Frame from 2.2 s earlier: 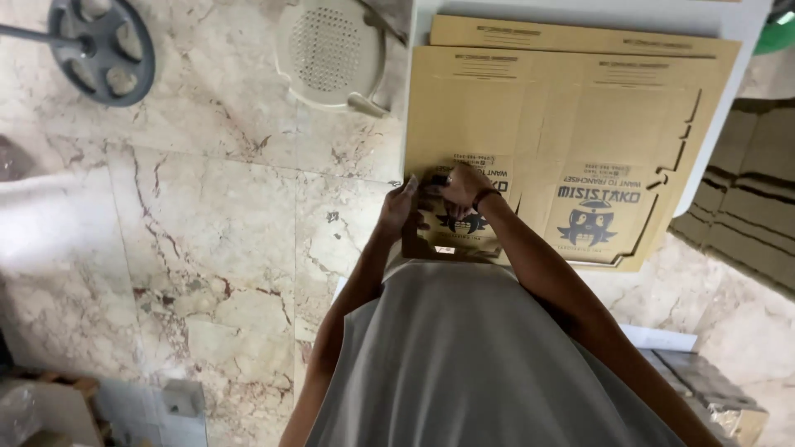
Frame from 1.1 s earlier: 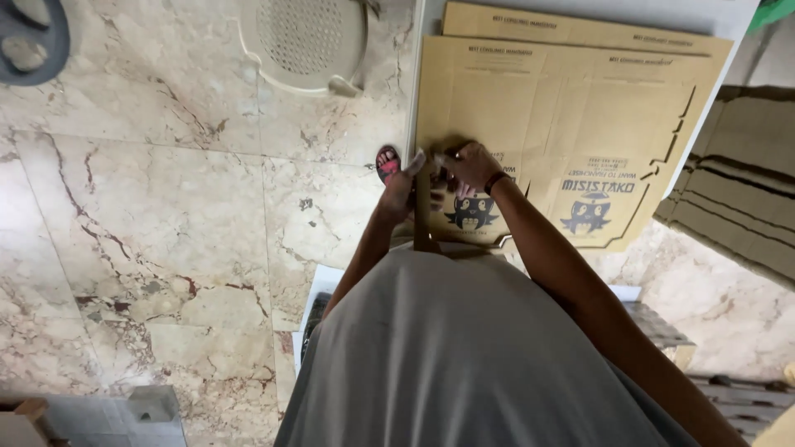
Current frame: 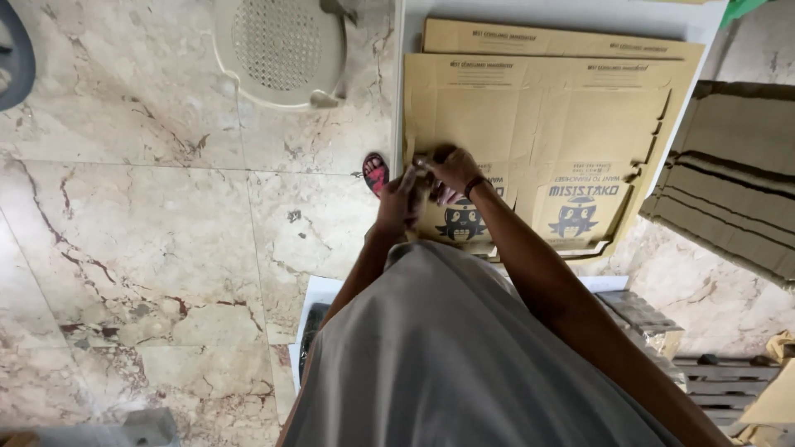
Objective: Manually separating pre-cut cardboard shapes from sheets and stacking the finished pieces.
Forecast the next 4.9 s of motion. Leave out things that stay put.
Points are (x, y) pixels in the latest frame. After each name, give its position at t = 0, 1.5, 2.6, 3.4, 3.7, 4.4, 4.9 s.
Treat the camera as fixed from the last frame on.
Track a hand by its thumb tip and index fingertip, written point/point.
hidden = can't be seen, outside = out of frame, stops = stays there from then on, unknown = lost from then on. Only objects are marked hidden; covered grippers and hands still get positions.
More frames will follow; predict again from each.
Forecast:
printed die-cut cardboard sheet: (532, 155) (543, 160) (543, 178) (532, 160) (528, 155) (540, 141) (537, 133)
left hand: (413, 164)/(418, 188) (444, 168)/(453, 202) (456, 251)/(467, 265) (488, 193)/(467, 164) (508, 162)/(503, 99) (491, 158)/(494, 101) (489, 155)/(502, 97)
right hand: (414, 164)/(430, 188) (417, 116)/(406, 130) (546, 211)/(540, 232) (522, 196)/(511, 188) (524, 197)/(508, 208) (533, 185)/(521, 204) (549, 188)/(532, 201)

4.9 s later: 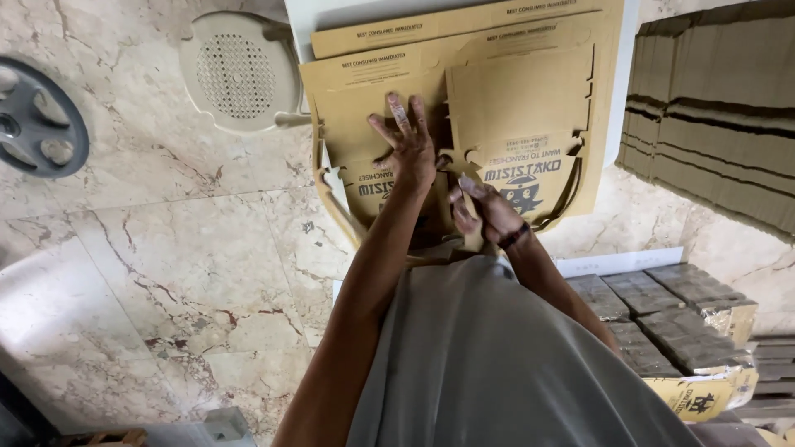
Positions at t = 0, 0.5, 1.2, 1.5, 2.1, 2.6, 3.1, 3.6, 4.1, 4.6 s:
printed die-cut cardboard sheet: (450, 130) (449, 137) (457, 141) (455, 137) (455, 140) (451, 140) (453, 136) (458, 127) (460, 144) (459, 164)
left hand: (419, 158)/(412, 101) (420, 172)/(424, 121) (470, 170)/(446, 171) (452, 158)/(451, 174) (463, 157)/(467, 163) (467, 148)/(464, 162) (458, 153)/(477, 163) (471, 143)/(469, 163) (496, 163)/(472, 161) (409, 87)/(388, 46)
right hand: (465, 184)/(451, 199) (443, 192)/(440, 207) (475, 177)/(488, 193) (477, 162)/(490, 171) (478, 151)/(488, 172) (456, 154)/(487, 161) (465, 152)/(486, 165) (460, 137)/(460, 132) (467, 132)/(471, 118) (539, 232)/(518, 242)

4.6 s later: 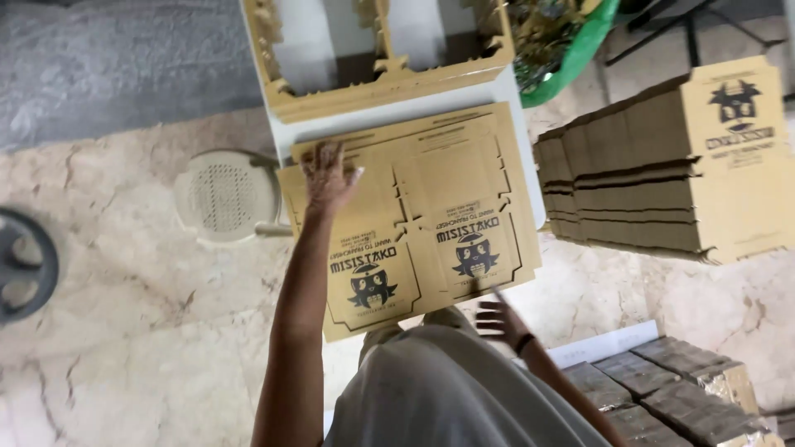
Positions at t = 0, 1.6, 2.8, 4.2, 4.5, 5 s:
printed die-cut cardboard sheet: (410, 227) (444, 245) (403, 213) (412, 217) (418, 211) (412, 212)
left hand: (361, 170)/(343, 145) (487, 302)/(491, 310) (475, 258)/(472, 230) (505, 262)/(493, 216) (512, 260)/(497, 214) (504, 260)/(497, 217)
right hand: (492, 283)/(480, 301) (551, 264)/(559, 249) (512, 275)/(517, 264) (505, 277)/(512, 288) (515, 274)/(523, 284) (512, 275)/(520, 287)

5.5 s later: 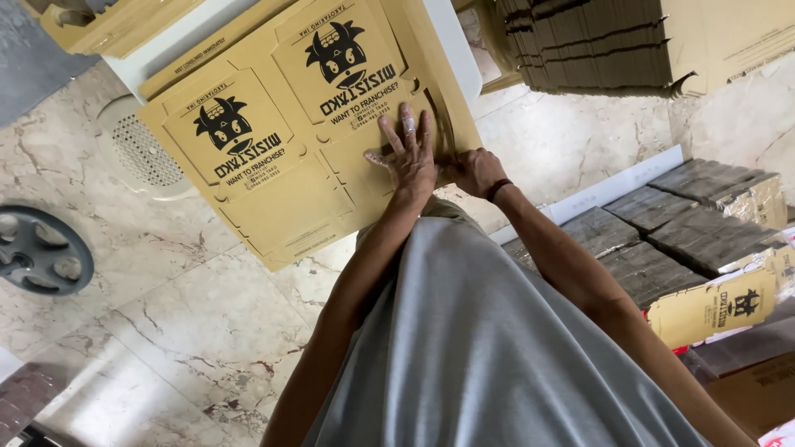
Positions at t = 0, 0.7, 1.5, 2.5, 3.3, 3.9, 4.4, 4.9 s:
printed die-cut cardboard sheet: (311, 127) (307, 125) (316, 135) (325, 127) (326, 125) (325, 119) (308, 106) (314, 116)
left hand: (428, 163)/(425, 113) (380, 187)/(406, 160) (370, 194)/(406, 173) (360, 184)/(399, 174) (361, 173)/(405, 159) (363, 182)/(395, 165) (402, 154)/(399, 133) (391, 121)/(406, 141)
right hand: (445, 173)/(460, 172) (437, 184)/(433, 195) (383, 201)/(380, 213) (362, 209)/(357, 224) (362, 205)/(367, 215) (371, 197)/(369, 203) (438, 145)/(447, 141) (460, 150)/(478, 132)

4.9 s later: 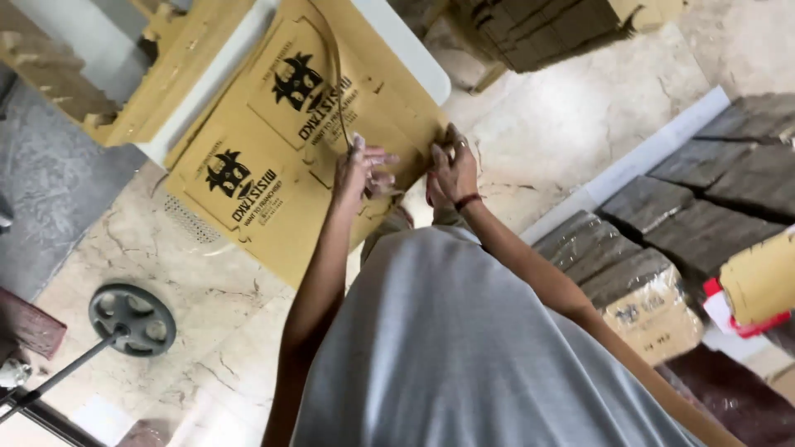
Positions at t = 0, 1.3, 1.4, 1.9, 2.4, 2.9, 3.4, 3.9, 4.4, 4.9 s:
printed die-cut cardboard sheet: (311, 149) (284, 170) (288, 164) (284, 163) (289, 172) (291, 161) (291, 161) (291, 161) (287, 182) (309, 155)
printed cardboard box cutout: (342, 124) (440, 101) (472, 70) outside outside outside outside outside hidden hidden
left hand: (359, 131)/(382, 147) (387, 135)/(405, 146) (394, 130)/(411, 136) (414, 129)/(411, 153) (470, 50)/(433, 10) outside outside (297, 284)/(286, 280) (290, 306)/(279, 300) (308, 249)/(266, 247)
right hand: (435, 142)/(451, 122) (487, 126)/(493, 126) (518, 102)/(524, 91) outside outside outside outside (423, 193)/(425, 202) (347, 237)/(348, 237) (364, 220)/(370, 223)

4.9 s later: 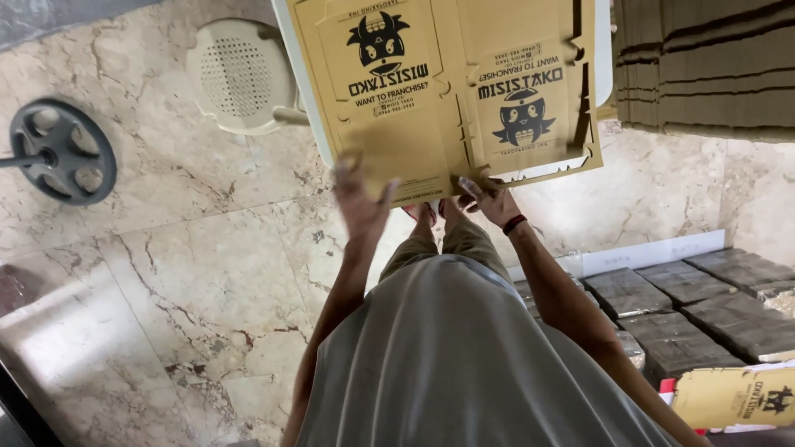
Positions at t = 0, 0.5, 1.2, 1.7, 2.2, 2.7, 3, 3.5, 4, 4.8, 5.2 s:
printed die-cut cardboard sheet: (453, 89) (452, 96) (438, 95) (436, 93) (445, 92) (454, 101) (454, 101) (455, 96) (460, 96) (457, 93) (443, 102)
left hand: (397, 181)/(359, 156) (452, 161)/(424, 113) (467, 148)/(482, 163) (469, 154)/(483, 166) (445, 153)/(489, 139) (445, 181)/(453, 122) (443, 181)/(451, 123) (445, 183)/(454, 126) (417, 167)/(420, 142) (377, 212)/(380, 210) (379, 224)/(379, 223)
right hand: (461, 183)/(458, 189) (460, 182)/(465, 175) (468, 176)/(471, 184) (468, 181)/(472, 184) (465, 183)/(462, 192) (461, 178)/(456, 202) (463, 176)/(462, 181) (461, 184)/(458, 185) (463, 180)/(462, 187) (605, 139)/(601, 142) (586, 129)/(588, 134)

